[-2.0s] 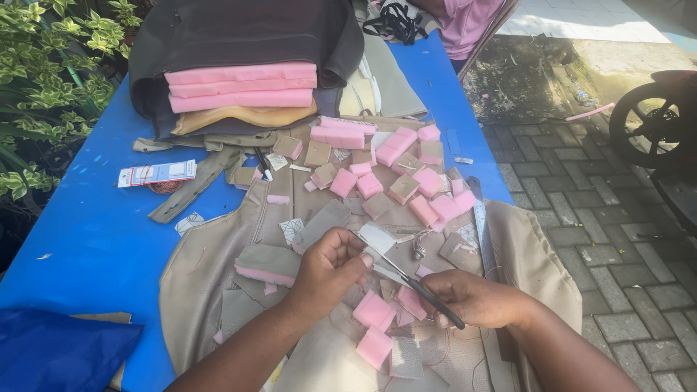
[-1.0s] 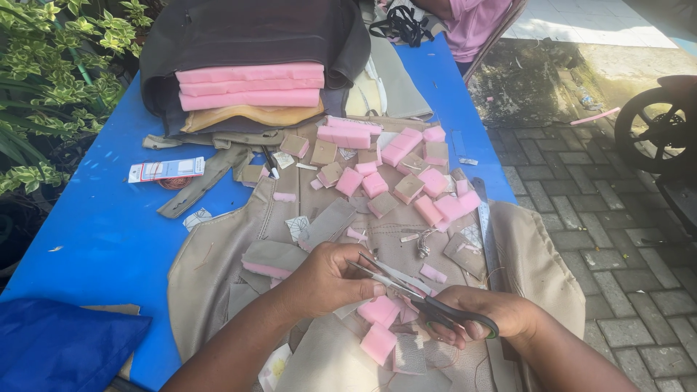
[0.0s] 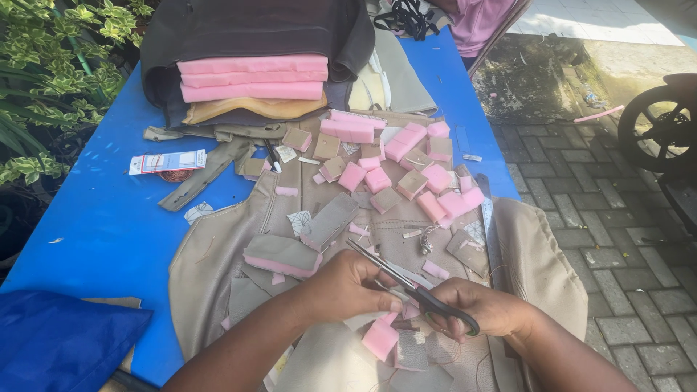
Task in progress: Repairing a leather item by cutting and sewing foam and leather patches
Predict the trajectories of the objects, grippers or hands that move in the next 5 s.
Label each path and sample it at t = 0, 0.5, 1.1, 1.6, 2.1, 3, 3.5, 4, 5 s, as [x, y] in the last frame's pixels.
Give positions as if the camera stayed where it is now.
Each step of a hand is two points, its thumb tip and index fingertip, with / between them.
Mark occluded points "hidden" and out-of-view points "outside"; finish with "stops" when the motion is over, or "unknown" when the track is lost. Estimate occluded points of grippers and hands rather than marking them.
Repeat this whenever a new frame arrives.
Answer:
black-handled scissors: [419, 292] [420, 245] [407, 250] stops
small grey leather strip: [394, 292] [394, 260] [423, 316] [432, 276] [432, 258] [404, 266] [396, 273] [388, 265] [375, 251]
leather-faced foam pad with three metal buttons: [330, 220] [330, 220] [330, 220] [342, 212] [357, 240] [377, 273] [379, 275] [374, 275] [361, 259]
left hand: [401, 306]/[401, 294] [385, 267]/[392, 254] [416, 308]/[415, 306] [339, 234]/[337, 207] [354, 233]/[370, 223] [379, 278]/[384, 248] [385, 280]/[391, 245] [383, 278]/[387, 249] [368, 263]/[373, 239]
right hand: [449, 325]/[457, 328] [442, 274]/[452, 252] [429, 323]/[420, 312] [434, 268]/[444, 271] [435, 276]/[431, 251] [425, 255]/[424, 246] [414, 253]/[410, 247] [407, 263]/[395, 251] [392, 274]/[389, 261]

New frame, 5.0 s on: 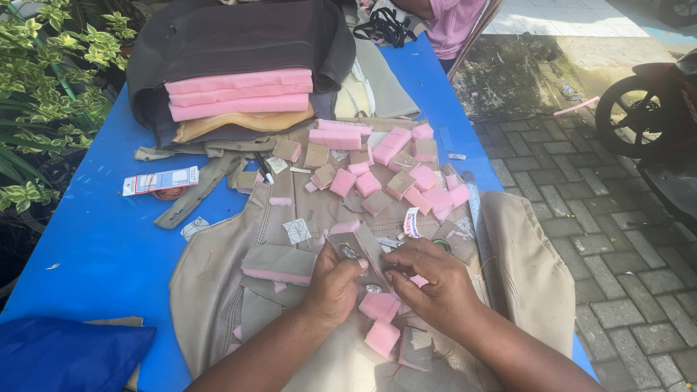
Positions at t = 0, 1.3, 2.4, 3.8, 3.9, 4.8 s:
leather-faced foam pad with three metal buttons: [358, 259] [352, 243] [289, 201] stops
leather-faced foam pad with three metal buttons: [278, 265] [278, 265] [278, 265] [386, 263] [389, 263] [388, 256]
left hand: [366, 263]/[369, 239] [341, 250]/[349, 207] [261, 205]/[262, 196] [380, 254]/[371, 231] [384, 258]/[376, 232] [370, 248]/[373, 228]
right hand: [389, 272]/[385, 259] [375, 276]/[389, 234] [386, 251]/[388, 219] [382, 273]/[382, 225] [384, 277]/[384, 229] [395, 279]/[396, 257]

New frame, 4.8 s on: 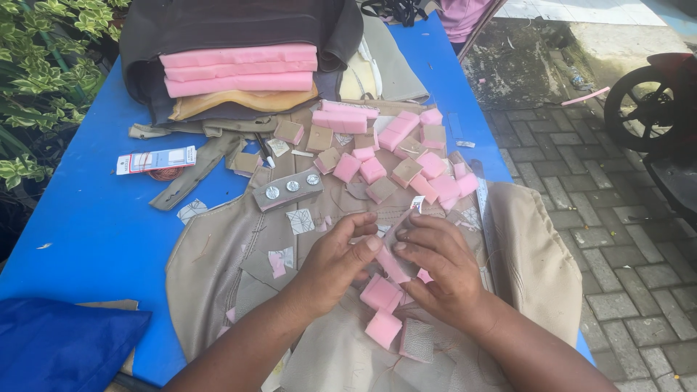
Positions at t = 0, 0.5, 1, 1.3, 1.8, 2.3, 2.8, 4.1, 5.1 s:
leather-faced foam pad with three metal buttons: [394, 250] [395, 239] [394, 226] [391, 231] [369, 224] [299, 209] [308, 206] [305, 237] [305, 237]
long pink foam block: [340, 122] [340, 122] [340, 122] [340, 122] [340, 122] [340, 122] [340, 122] [340, 122] [339, 177]
small pink foam square: [383, 329] [383, 329] [383, 329] [383, 329] [383, 329] [383, 329] [383, 329] [392, 341] [389, 344]
pile of pink foam and leather squares: [406, 169] [406, 169] [406, 169] [406, 169] [406, 169] [406, 169] [406, 169] [406, 169] [411, 213]
left hand: [374, 240]/[377, 218] [363, 247]/[373, 214] [361, 239]/[360, 203] [379, 249]/[369, 200] [332, 236]/[342, 202] [269, 219]/[273, 202] [295, 197]/[292, 178] [397, 349]/[407, 337] [390, 343]/[405, 327]
right hand: [399, 273]/[402, 250] [417, 231]/[414, 202] [426, 222]/[419, 202] [418, 224]/[403, 217] [401, 236]/[406, 204] [401, 234]/[402, 210] [460, 222]/[458, 205] [339, 226]/[338, 224] [377, 200]/[368, 193]

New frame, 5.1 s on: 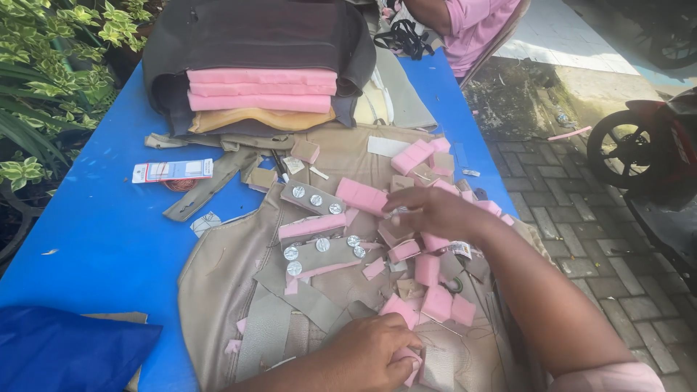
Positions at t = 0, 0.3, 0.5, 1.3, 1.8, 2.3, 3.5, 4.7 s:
grey leather sheet with grid-marked backing: [356, 363] [356, 363] [356, 363] [356, 363] [356, 363] [356, 363] [323, 368] [332, 341]
needle with red-brown thread: hidden hidden hidden hidden hidden [461, 340] [400, 323] [428, 338]
small pink foam square: [407, 364] [408, 365] [407, 364] [396, 314] [414, 311] [383, 297] hidden hidden
pile of pink foam and leather squares: [425, 234] [418, 235] [410, 255] [412, 271] [417, 267] [426, 270] stops
left hand: [408, 363]/[421, 347] [409, 362]/[421, 352] [408, 367]/[420, 350] [390, 310]/[396, 292] [403, 325]/[407, 296] [364, 344]/[361, 303] [307, 280]/[320, 239] [423, 367]/[415, 377]
right hand: [395, 220]/[384, 213] [415, 179]/[422, 163] [416, 198]/[407, 191] [419, 314]/[414, 271] [423, 320]/[427, 311] [464, 283]/[452, 259] [422, 338]/[412, 336] [427, 345]/[447, 331]

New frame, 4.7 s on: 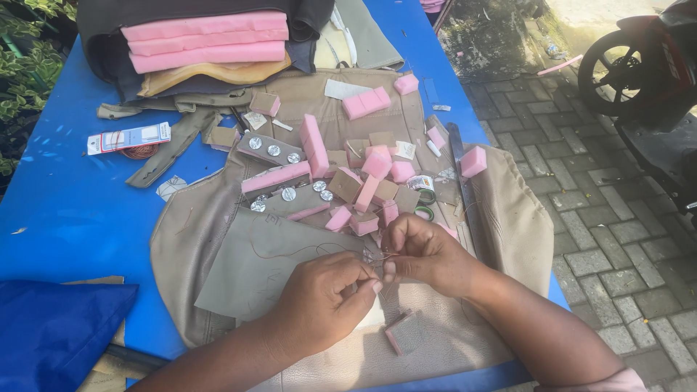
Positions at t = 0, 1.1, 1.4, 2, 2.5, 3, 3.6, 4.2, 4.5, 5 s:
grey leather sheet with grid-marked backing: [272, 265] [272, 265] [272, 265] [273, 250] [277, 240] [350, 272] [359, 204] [363, 234] [362, 223] [361, 208]
needle with red-brown thread: [383, 259] [443, 237] [440, 248] [606, 212] [405, 225] [406, 239] [424, 210] [439, 185] [424, 188] [399, 194]
left hand: [376, 283]/[367, 292] [345, 288]/[335, 292] [366, 284]/[370, 297] [326, 349]/[362, 277] [318, 330]/[324, 297] [324, 259]/[342, 262] [334, 207]/[328, 191] [319, 205]/[324, 222] [311, 199]/[325, 220] [312, 204]/[322, 189]
right hand: [384, 266]/[401, 251] [465, 236]/[457, 233] [480, 245]/[451, 243] outside [404, 231]/[402, 222] [397, 255]/[384, 209] [398, 223]/[397, 211] [432, 198]/[426, 193] [397, 210]/[389, 197] [390, 218]/[391, 199]

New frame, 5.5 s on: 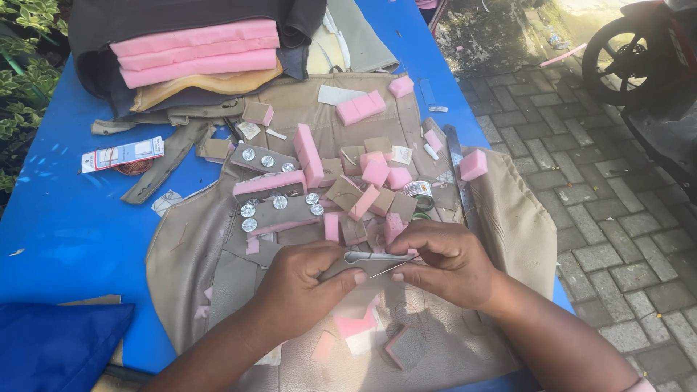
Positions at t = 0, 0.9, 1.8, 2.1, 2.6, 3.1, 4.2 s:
grey leather sheet with grid-marked backing: [368, 264] [364, 267] [373, 282] [359, 262] [368, 263] [343, 305] [419, 359]
left hand: [360, 274]/[356, 270] [344, 248]/[353, 259] [347, 289]/[306, 307] [311, 273]/[327, 271] [342, 254]/[344, 252] [322, 275]/[323, 282] [386, 361]/[387, 364]
right hand: [394, 274]/[392, 255] [391, 253]/[389, 210] [411, 282]/[418, 275] [405, 231]/[405, 228] [401, 245]/[401, 232] [437, 189]/[436, 184] [454, 160]/[472, 140]

